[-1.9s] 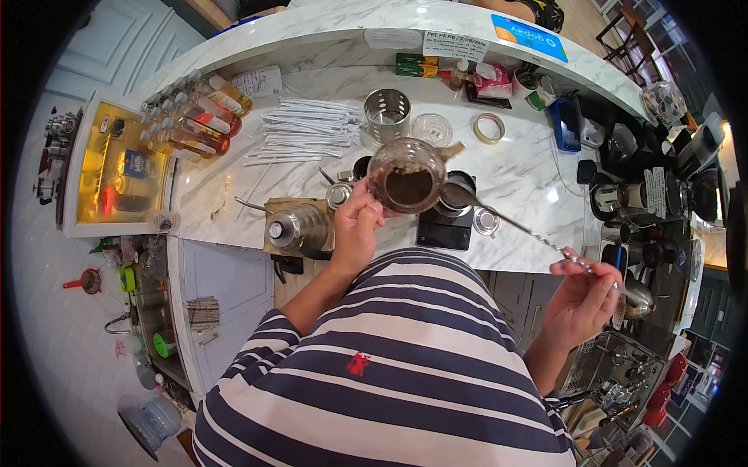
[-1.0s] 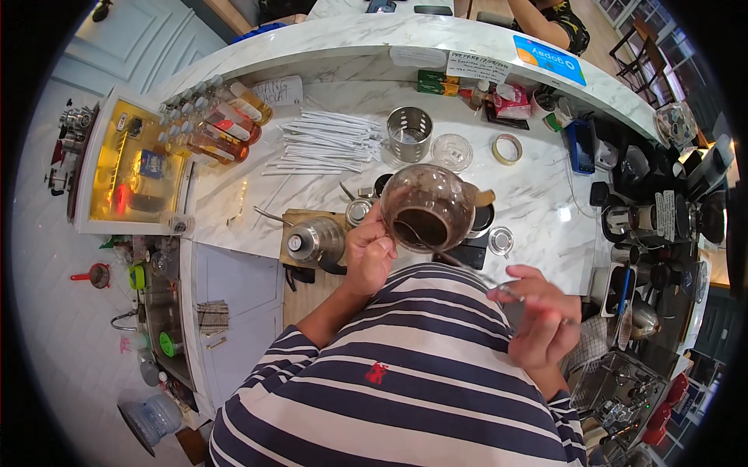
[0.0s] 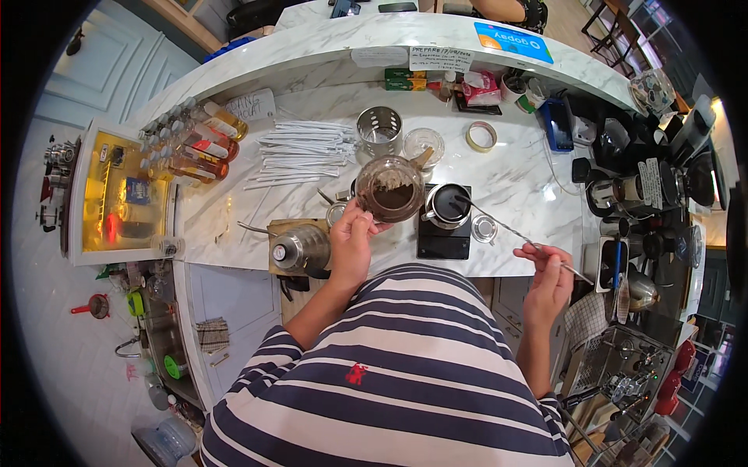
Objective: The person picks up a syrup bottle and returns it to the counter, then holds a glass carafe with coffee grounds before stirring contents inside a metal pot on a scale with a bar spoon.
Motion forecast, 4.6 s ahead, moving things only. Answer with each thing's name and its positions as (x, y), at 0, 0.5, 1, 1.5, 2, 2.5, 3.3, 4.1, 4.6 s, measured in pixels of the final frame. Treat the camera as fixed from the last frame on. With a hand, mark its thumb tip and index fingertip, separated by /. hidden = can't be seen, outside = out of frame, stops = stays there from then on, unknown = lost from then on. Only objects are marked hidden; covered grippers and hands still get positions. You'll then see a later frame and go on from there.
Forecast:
glass carafe with coffee grounds: (390, 188) (379, 215) (378, 229) (388, 225) (403, 207) (424, 203) (415, 198) (421, 199) (405, 192)
long twisted metal bar spoon: (519, 235) (515, 242) (514, 245) (524, 239) (550, 241) (522, 280) (502, 280) (510, 241) (518, 216)
left hand: (364, 213)/(369, 232) (353, 240)/(359, 260) (354, 253)/(361, 275) (368, 251)/(377, 272) (379, 239)/(387, 257) (384, 250)/(401, 246) (380, 247)/(385, 253) (387, 240)/(393, 251) (379, 219)/(390, 238)
right hand: (556, 255)/(542, 244) (551, 263)/(538, 252) (552, 266)/(541, 255) (557, 254)/(543, 245) (625, 280)/(609, 262) (567, 322)/(549, 289) (545, 329)/(538, 299) (571, 237)/(546, 236) (575, 222)/(556, 219)

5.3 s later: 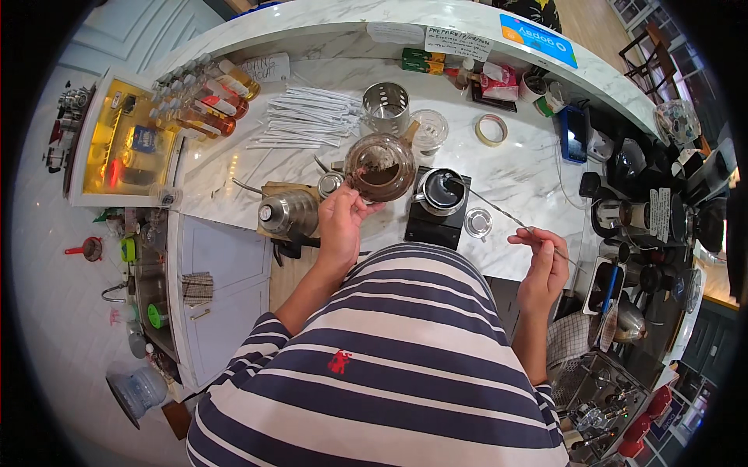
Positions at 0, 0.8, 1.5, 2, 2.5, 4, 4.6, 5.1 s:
glass carafe with coffee grounds: (380, 167) (404, 178) (396, 202) (391, 187) (372, 169) (364, 217) (381, 201) (373, 194)
long twisted metal bar spoon: (514, 219) (527, 260) (457, 297) (481, 223) (518, 219) (506, 252) (518, 267) (420, 289)
left hand: (350, 189)/(358, 202) (363, 210)/(369, 225) (346, 235)/(355, 241) (354, 225)/(358, 231) (345, 203)/(354, 218) (339, 246)/(348, 263) (351, 240)/(359, 251) (333, 237)/(340, 242)
right hand: (547, 240)/(531, 229) (612, 313)/(590, 286) (492, 338)/(486, 319) (548, 223)/(520, 221) (576, 244)/(557, 235) (537, 279)/(527, 265) (587, 314)/(571, 295) (483, 341)/(463, 309)

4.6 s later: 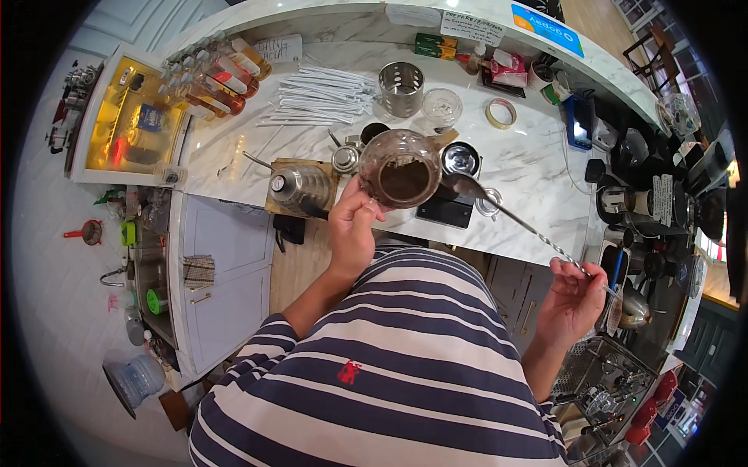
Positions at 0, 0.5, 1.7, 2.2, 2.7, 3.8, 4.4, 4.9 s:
glass carafe with coffee grounds: (400, 168) (395, 157) (391, 152) (393, 146) (406, 145) (407, 136) (399, 135) (409, 144)
long twisted metal bar spoon: (535, 233) (455, 232) (442, 211) (448, 206) (482, 193) (494, 219) (517, 205) (501, 227)
left hand: (368, 206)/(376, 218) (354, 199)/(360, 205) (342, 180)/(348, 183) (346, 169)/(351, 170) (363, 164)/(367, 163) (369, 145)/(377, 162) (366, 149)/(373, 163) (366, 162)/(373, 172)
right hand: (603, 280)/(587, 260) (523, 279)/(499, 251) (515, 265)/(491, 250) (518, 258)/(494, 241) (552, 211)/(525, 201) (511, 251)/(506, 238) (553, 256)/(543, 241) (567, 285)/(546, 260)

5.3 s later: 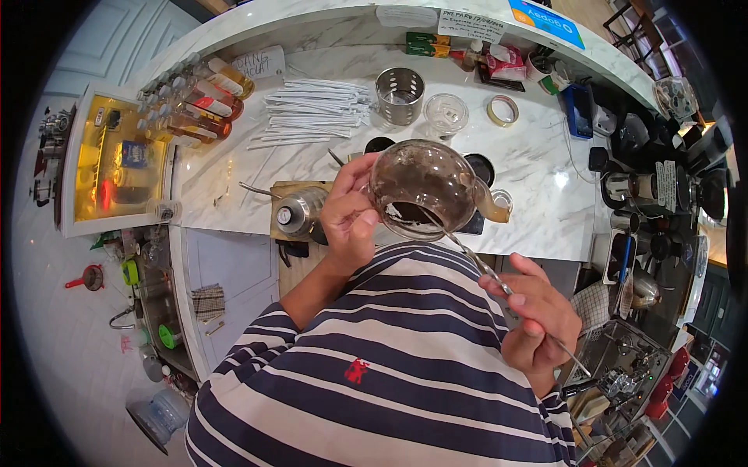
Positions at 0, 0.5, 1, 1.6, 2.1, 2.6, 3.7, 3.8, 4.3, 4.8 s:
glass carafe with coffee grounds: (423, 188) (422, 190) (420, 188) (420, 184) (431, 170) (419, 161) (411, 156) (408, 160) (396, 195) (403, 199)
long twisted metal bar spoon: (493, 277) (498, 283) (498, 282) (508, 276) (506, 222) (540, 233) (550, 220) (549, 219) (544, 216) (540, 204)
left hand: (371, 210)/(377, 215) (369, 211)/(373, 212) (370, 208)/(372, 212) (373, 207)/(374, 210) (387, 193)/(388, 197) (379, 179)/(385, 188) (375, 174)/(382, 178) (371, 177)/(379, 186) (370, 208)/(380, 219) (384, 205)/(394, 215)
right hand: (523, 320)/(512, 296) (522, 328)/(518, 309) (533, 322)/(525, 304) (564, 311)/(537, 288) (566, 245)/(543, 235) (597, 278)/(580, 263) (595, 267)/(581, 247) (597, 260)/(580, 244) (585, 245)/(569, 231) (581, 228)/(564, 214)

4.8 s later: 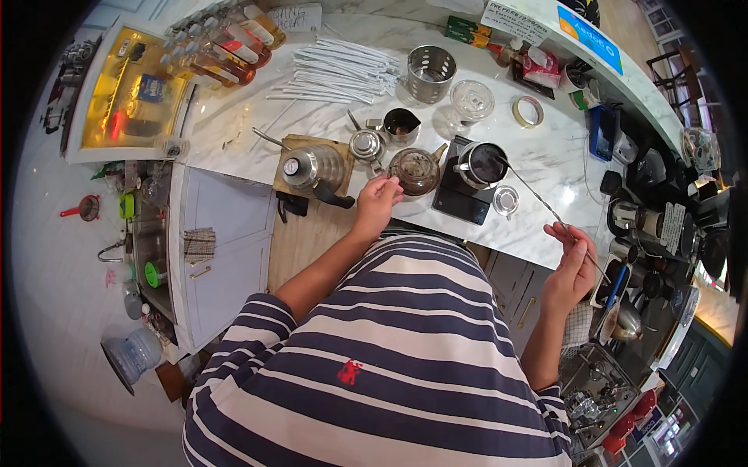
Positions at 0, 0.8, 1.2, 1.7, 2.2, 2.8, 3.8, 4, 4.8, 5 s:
glass carafe with coffee grounds: (414, 172) (419, 155) stops
long twisted metal bar spoon: (548, 208) (536, 216) (539, 206) (533, 198) (541, 211) (536, 216) (541, 204) (554, 206) (542, 200) (550, 199)
left hand: (393, 176)/(401, 187) (395, 179)/(385, 175) (447, 168)/(440, 155) (456, 166)/(452, 161) (456, 165)/(452, 163) (456, 165)/(452, 164) stops
right hand: (583, 241)/(569, 224) (558, 235)/(546, 223) (558, 221)/(546, 212) (550, 213)/(539, 206) (560, 230)/(549, 221) (554, 233)/(544, 222) (563, 220)/(549, 210) (579, 224)/(565, 214) (568, 214)/(555, 204) (573, 215)/(561, 204)

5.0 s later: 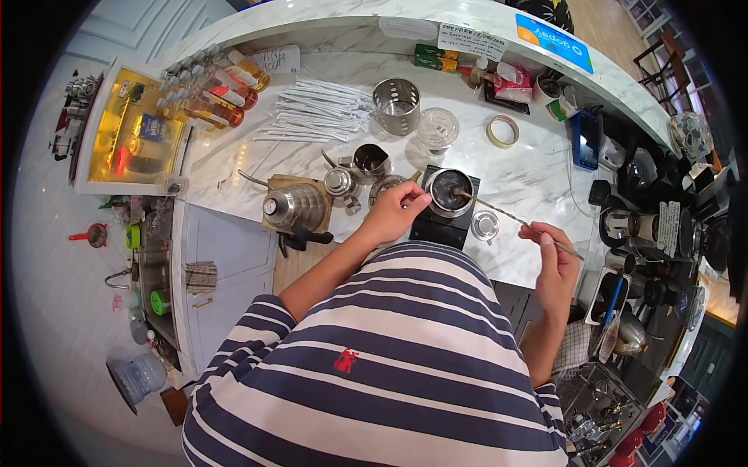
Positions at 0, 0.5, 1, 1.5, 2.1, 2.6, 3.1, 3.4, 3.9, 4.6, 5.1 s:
long twisted metal bar spoon: (518, 219) (525, 210) (506, 213) (510, 214) (508, 216) (501, 218) (500, 219) (499, 218) (499, 218) (497, 219) (504, 217)
right hand: (544, 233)/(531, 223) (567, 221)/(550, 215) (530, 223)/(516, 217) (531, 223)/(520, 218) (522, 228)/(515, 221) stops

